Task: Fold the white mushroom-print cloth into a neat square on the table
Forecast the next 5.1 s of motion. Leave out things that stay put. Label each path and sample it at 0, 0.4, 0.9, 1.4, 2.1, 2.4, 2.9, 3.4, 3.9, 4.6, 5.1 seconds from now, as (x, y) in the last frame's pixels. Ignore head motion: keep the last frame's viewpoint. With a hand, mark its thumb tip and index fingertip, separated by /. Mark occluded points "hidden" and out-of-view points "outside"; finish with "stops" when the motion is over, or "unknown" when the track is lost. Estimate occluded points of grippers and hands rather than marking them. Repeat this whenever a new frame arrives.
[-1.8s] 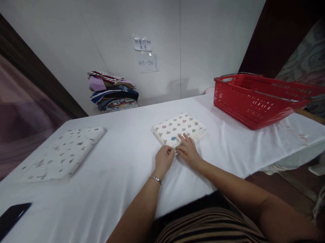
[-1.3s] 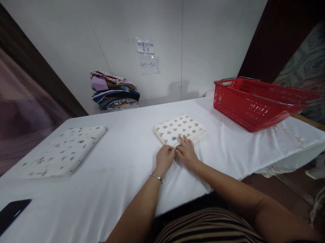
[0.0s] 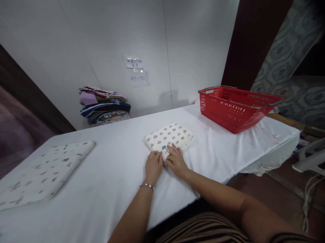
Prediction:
left hand: (161, 156)/(163, 153) (167, 157)/(168, 155) (166, 157)/(168, 156) (166, 157)/(168, 157) (166, 157)/(169, 156) (169, 156)/(171, 154) (168, 157)/(175, 150) (170, 159)/(176, 150) (174, 160)/(176, 150) stops
right hand: (168, 161)/(167, 165) (176, 155)/(172, 155) (177, 147)/(173, 148) (177, 147)/(174, 148) (179, 147)/(177, 150) (178, 147)/(177, 150) (185, 142)/(182, 141) (170, 139)/(167, 134) (150, 143)/(150, 137) (167, 132)/(167, 126) (170, 131)/(170, 126)

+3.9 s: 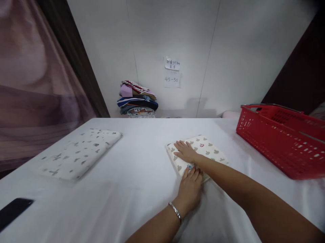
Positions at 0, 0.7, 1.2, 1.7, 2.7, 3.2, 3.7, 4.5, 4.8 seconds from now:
left hand: (200, 185)/(204, 172) (200, 186)/(204, 173) (202, 186)/(204, 173) (202, 187)/(206, 173) (201, 185)/(204, 172) (187, 177)/(197, 170) (178, 175)/(188, 168) (178, 177)/(185, 168) (183, 171)/(186, 167)
right hand: (175, 153)/(174, 144) (194, 144)/(193, 137) (198, 145)/(198, 138) (164, 162)/(162, 152) (212, 147)/(213, 142) (214, 157)/(218, 159) (217, 163)/(219, 168) (217, 184)/(212, 169) (217, 176)/(211, 168)

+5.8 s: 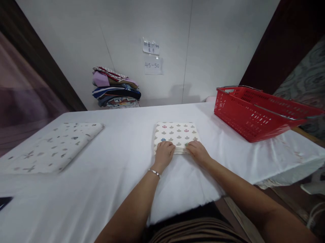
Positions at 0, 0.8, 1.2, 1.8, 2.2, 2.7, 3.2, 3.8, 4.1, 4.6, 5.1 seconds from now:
right hand: (187, 149)/(186, 151) (187, 149)/(184, 149) (188, 148)/(185, 149) (190, 147)/(184, 147) (188, 148)/(184, 148) (186, 147)/(184, 148) (187, 147)/(184, 148) (186, 148)/(183, 149) (189, 150)/(183, 148) (197, 151)/(191, 143) (188, 144)/(187, 134)

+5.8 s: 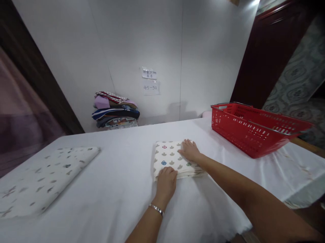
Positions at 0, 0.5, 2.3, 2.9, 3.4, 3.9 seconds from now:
white mushroom-print cloth: (178, 158) (178, 158) (177, 158) (178, 157) (186, 159) (186, 160)
left hand: (176, 174)/(179, 175) (175, 173)/(178, 176) (176, 174)/(178, 175) (175, 172)/(178, 172) (172, 171)/(177, 167) (174, 173)/(178, 167)
right hand: (178, 150)/(180, 143) (161, 155)/(161, 147) (186, 142)/(190, 139) (188, 143)/(189, 140) (204, 150)/(207, 150) (206, 158)/(203, 155)

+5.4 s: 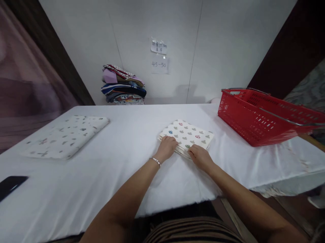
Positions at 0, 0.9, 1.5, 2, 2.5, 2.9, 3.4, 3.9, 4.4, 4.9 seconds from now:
left hand: (177, 144)/(179, 146) (162, 136)/(164, 135) (159, 135)/(163, 134) (159, 137)/(163, 134) (158, 137)/(162, 135) (158, 136)/(161, 135) (165, 142)/(173, 136) (166, 146)/(171, 140) (178, 151)/(184, 149) (178, 150)/(181, 151)
right hand: (189, 152)/(189, 155) (187, 154)/(185, 156) (187, 153)/(186, 156) (187, 154)/(186, 155) (187, 156)/(184, 154) (186, 155)/(183, 154) (186, 155)/(184, 154) (191, 161)/(186, 156) (193, 163)/(185, 155) (192, 139)/(192, 133)

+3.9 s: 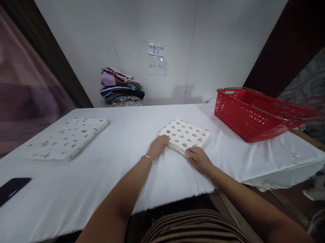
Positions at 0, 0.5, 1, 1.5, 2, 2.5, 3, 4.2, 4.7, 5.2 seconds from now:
white mushroom-print cloth: (184, 136) (181, 136) (180, 136) (181, 139) (181, 139) (182, 138) (182, 138) (183, 128) stops
left hand: (166, 145)/(170, 139) (177, 149)/(183, 147) (177, 148)/(180, 149) (177, 148)/(179, 150) (176, 149)/(177, 151) (177, 149)/(177, 152) (176, 149)/(178, 151) (185, 140)/(187, 139) (186, 140)/(187, 139) (189, 138)/(189, 139)
right hand: (190, 158)/(185, 153) (191, 160)/(184, 153) (190, 138)/(190, 132) (168, 128)/(169, 122) (166, 127)/(166, 122) (180, 125)/(183, 120) (199, 130)/(198, 132) (202, 137)/(202, 136) (201, 140)/(199, 139) (200, 141)/(198, 139)

